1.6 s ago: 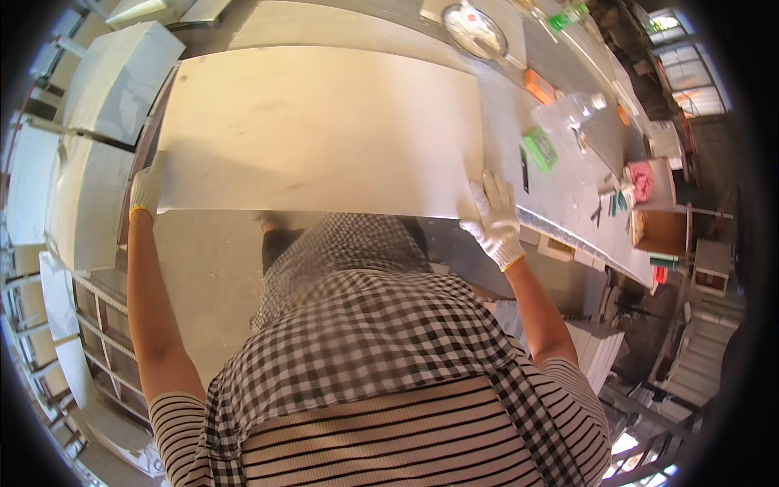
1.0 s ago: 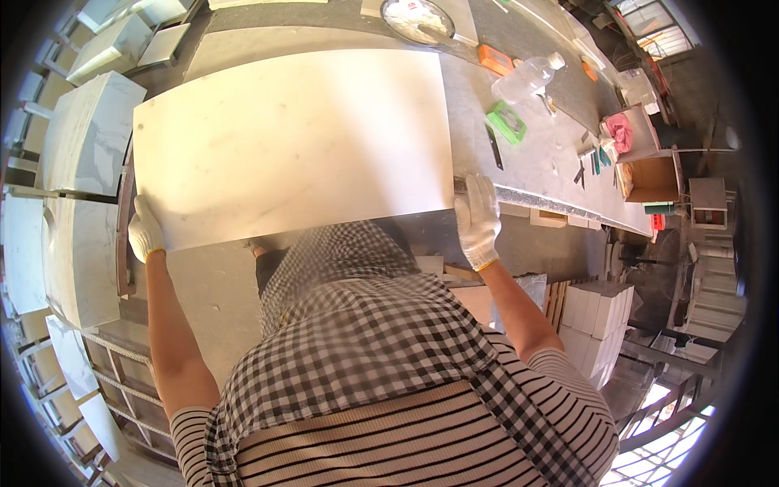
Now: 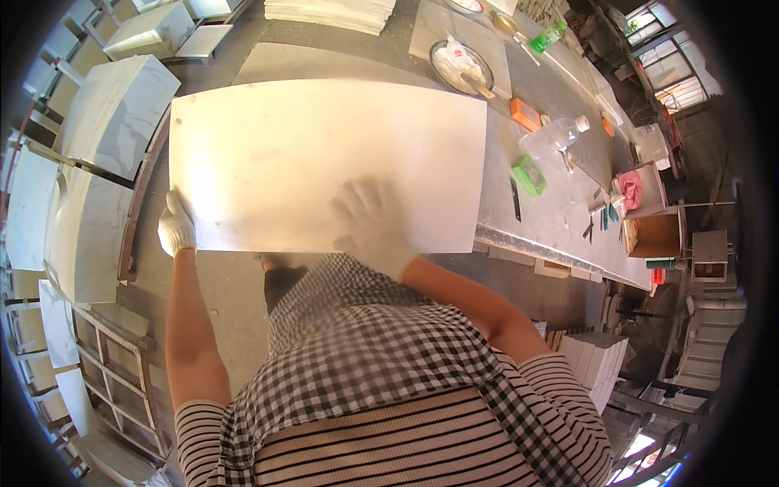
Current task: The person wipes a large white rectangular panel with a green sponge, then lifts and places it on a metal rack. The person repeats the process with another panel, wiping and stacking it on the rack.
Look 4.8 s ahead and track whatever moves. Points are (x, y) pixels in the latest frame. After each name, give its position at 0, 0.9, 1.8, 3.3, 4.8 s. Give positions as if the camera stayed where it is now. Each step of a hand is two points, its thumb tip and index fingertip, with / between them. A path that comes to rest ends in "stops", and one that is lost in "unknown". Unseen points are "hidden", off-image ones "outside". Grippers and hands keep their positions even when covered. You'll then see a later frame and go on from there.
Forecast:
large white marble panel: (326, 163) (330, 163) (345, 182) (344, 189) (342, 205)
left hand: (170, 189)/(179, 208) (171, 191)/(180, 206) (194, 208)/(208, 215) (216, 252)/(238, 238) (198, 270)/(214, 266)
right hand: (340, 240)/(339, 200) (470, 118)/(484, 105) (524, 149)/(517, 147) (414, 207)/(426, 176) (437, 268)/(440, 250)

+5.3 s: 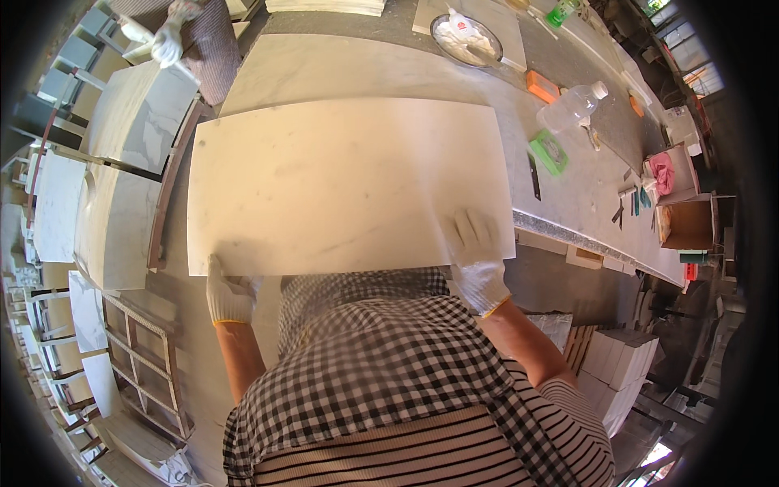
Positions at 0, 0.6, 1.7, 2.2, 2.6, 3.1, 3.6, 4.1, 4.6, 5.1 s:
large white marble panel: (351, 184) (352, 185) (360, 186) (367, 183) (367, 174) (342, 175) (338, 178) (365, 174) (355, 166) (359, 169)
left hand: (209, 254)/(226, 248) (192, 255)/(217, 246) (206, 258)/(227, 251) (215, 259)/(235, 251) (238, 251)/(260, 245) (246, 250)/(267, 242) (250, 251)/(274, 246) (237, 250)/(263, 250) (203, 215)/(201, 223) (204, 189)/(212, 203)
right hand: (454, 251)/(447, 220) (470, 243)/(457, 211) (461, 243)/(452, 216) (443, 256)/(444, 218) (464, 198)/(489, 166) (480, 93)/(501, 70) (501, 180)/(516, 159) (486, 254)/(508, 228) (529, 154)/(549, 135) (541, 159)/(557, 139)

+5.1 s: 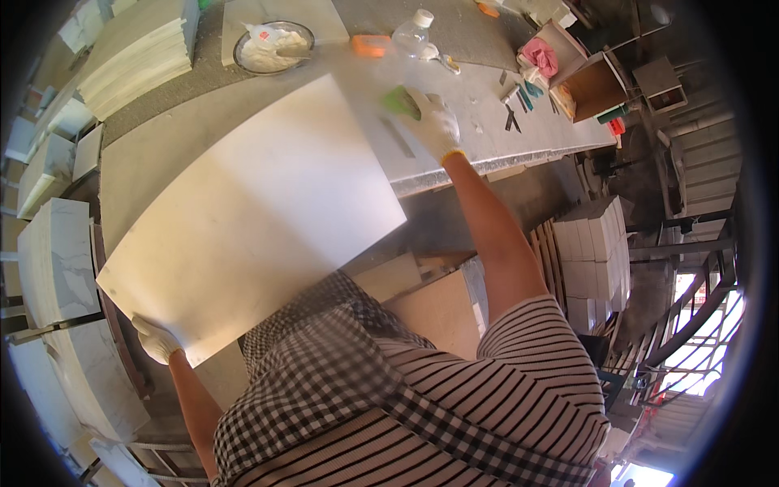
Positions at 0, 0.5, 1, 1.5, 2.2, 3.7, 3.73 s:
large white marble panel: (246, 217) (252, 218) (259, 219) (263, 221) (260, 223) (229, 232) (229, 231)
green sponge block: (402, 103) (352, 72) (402, 175) (394, 155) (400, 168) (412, 118) (412, 118)
right hand: (400, 115)/(408, 87) (351, 95)/(359, 67) (398, 185)/(406, 150) (395, 179)/(403, 145) (402, 187)/(411, 156) (346, 97)/(353, 72) (345, 96)/(353, 74)

